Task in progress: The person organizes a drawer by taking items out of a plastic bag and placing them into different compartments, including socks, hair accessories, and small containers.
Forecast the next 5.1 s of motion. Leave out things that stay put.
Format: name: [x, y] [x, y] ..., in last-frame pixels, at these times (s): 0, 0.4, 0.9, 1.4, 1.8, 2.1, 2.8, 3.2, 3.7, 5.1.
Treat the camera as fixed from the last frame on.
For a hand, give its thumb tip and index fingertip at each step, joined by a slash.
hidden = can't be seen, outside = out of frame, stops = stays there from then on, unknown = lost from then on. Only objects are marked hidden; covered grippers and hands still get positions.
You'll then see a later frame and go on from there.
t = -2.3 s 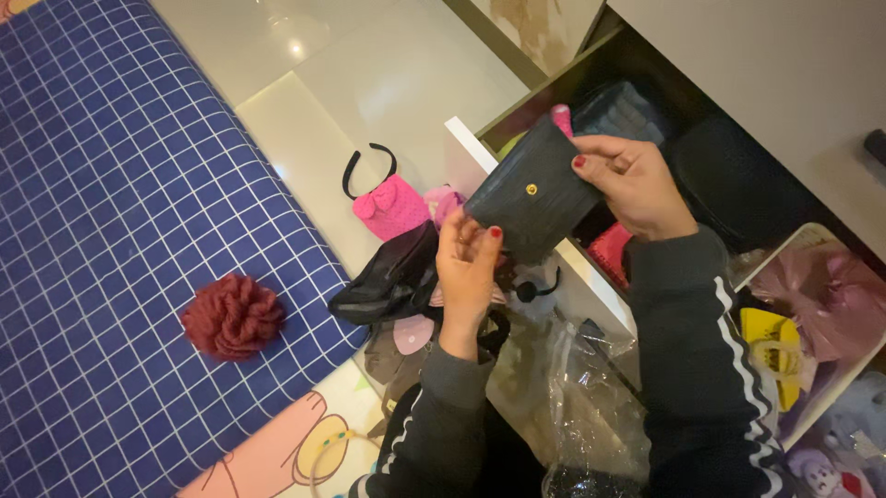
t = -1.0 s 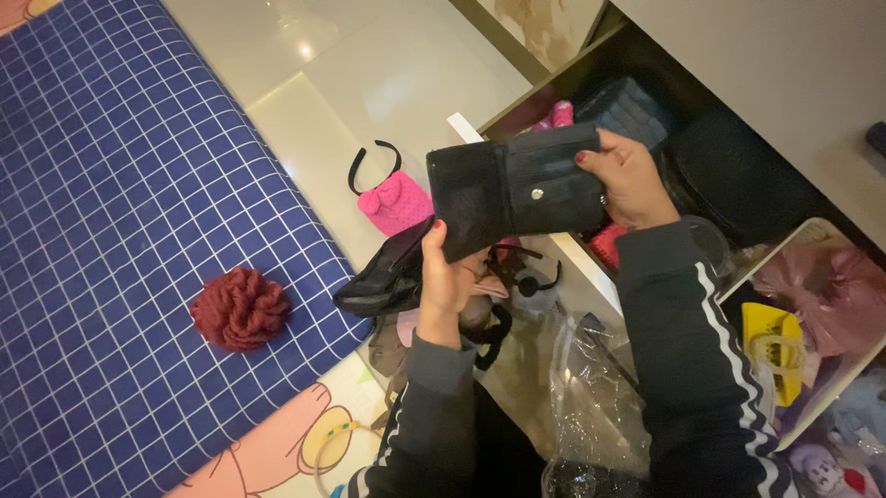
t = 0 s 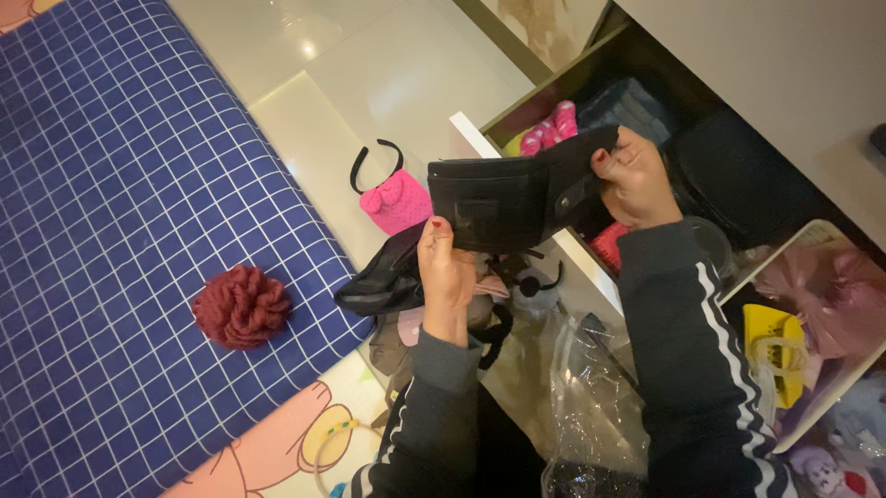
black wallet with gold snap: [523, 194] [478, 217] [450, 247] [475, 207] [480, 199] [468, 185] [492, 185] [486, 172] [477, 173] [500, 192]
left hand: [435, 218]/[455, 198] [441, 222]/[441, 206] [421, 243]/[417, 184] [463, 214]/[425, 190] [465, 211]/[447, 190] [458, 215]/[433, 196] [512, 216]/[526, 231] [491, 207]/[479, 189] [492, 211]/[482, 211] [495, 211]/[479, 190]
right hand: [592, 151]/[595, 150] [562, 240]/[555, 218] [572, 268]/[568, 266] [568, 205]/[559, 200] [560, 197]/[560, 201] [570, 180]/[556, 161] [552, 185]/[535, 155] [542, 186]/[535, 172] [525, 183]/[529, 181] [548, 199]/[534, 165]

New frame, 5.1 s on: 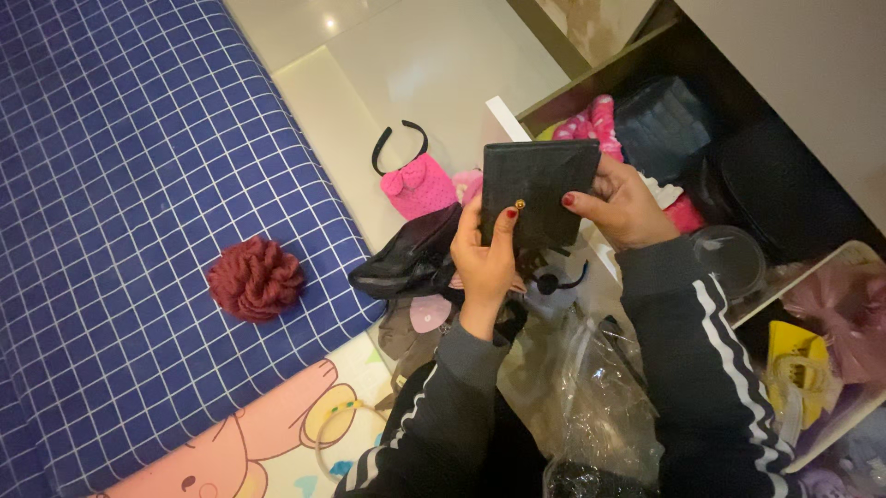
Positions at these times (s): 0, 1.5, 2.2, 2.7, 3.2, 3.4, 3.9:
black wallet with gold snap: [537, 191] [372, 217] stops
pink polka-dot scrunchie: [591, 125] [631, 107] [438, 201] [399, 178] [383, 170] stops
black cosmetic bag with gold logo: [764, 180] [764, 180] [739, 153] [743, 155] [756, 186] [744, 183] [435, 229]
left hand: [512, 210]/[496, 187] [498, 199]/[493, 190] [467, 198]/[431, 180] [469, 198]/[438, 179] [489, 203]/[476, 185] [507, 205]/[503, 188] [358, 243]/[331, 219]
right hand: [567, 200]/[554, 165] [635, 130]/[625, 123] [705, 186]/[728, 168] [738, 193]/[745, 181] [796, 226]/[805, 207] [825, 215]/[814, 209] [466, 263]/[466, 257]

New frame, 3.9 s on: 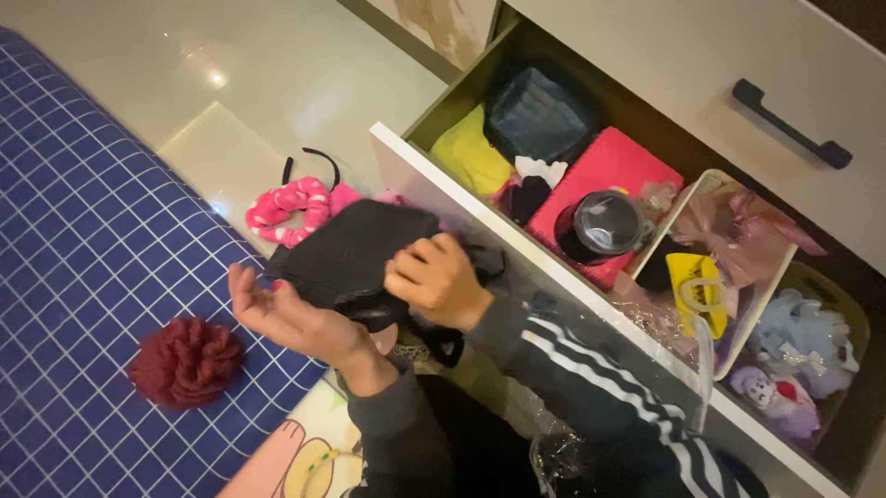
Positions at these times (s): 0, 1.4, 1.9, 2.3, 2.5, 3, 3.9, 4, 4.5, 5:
black cosmetic bag with gold logo: [357, 257] [278, 186] stops
small pale bow clip: [619, 191] [619, 191] [619, 191] [619, 191] [613, 173] [706, 212] [733, 232] [733, 232] hidden hidden
small dusty-pink hair clip: [659, 194] [629, 196] [698, 194] [700, 198] [701, 200] [704, 205] [704, 205] [704, 205] hidden hidden
left hand: [280, 287]/[246, 269] [471, 215]/[467, 203] [461, 212]/[461, 205] [466, 217]/[464, 208] [461, 215]/[460, 208] [458, 215]/[459, 207] [462, 215]/[462, 208] [463, 216]/[464, 209] [456, 217]/[457, 208] [462, 215]/[463, 206]
right hand: [396, 283]/[395, 278] [625, 209]/[626, 194] [729, 184]/[732, 186] [649, 189]/[655, 171] [596, 189]/[606, 170] [715, 218]/[725, 211] [738, 287]/[742, 286] [725, 258]/[733, 251] [587, 126]/[620, 102] [579, 108]/[601, 103]

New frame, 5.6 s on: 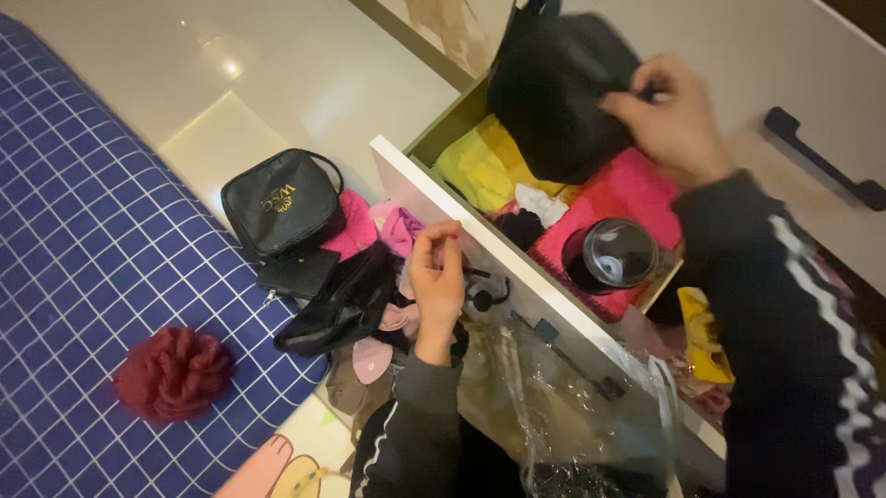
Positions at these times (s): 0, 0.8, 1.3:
black crocodile-pattern cosmetic bag: [565, 97] [389, 201] [385, 196]
left hand: [452, 240]/[453, 230] [388, 271]/[351, 239] [384, 259]/[347, 232]
right hand: [609, 106]/[633, 98] [514, 138]/[501, 130] [532, 155]/[544, 136]

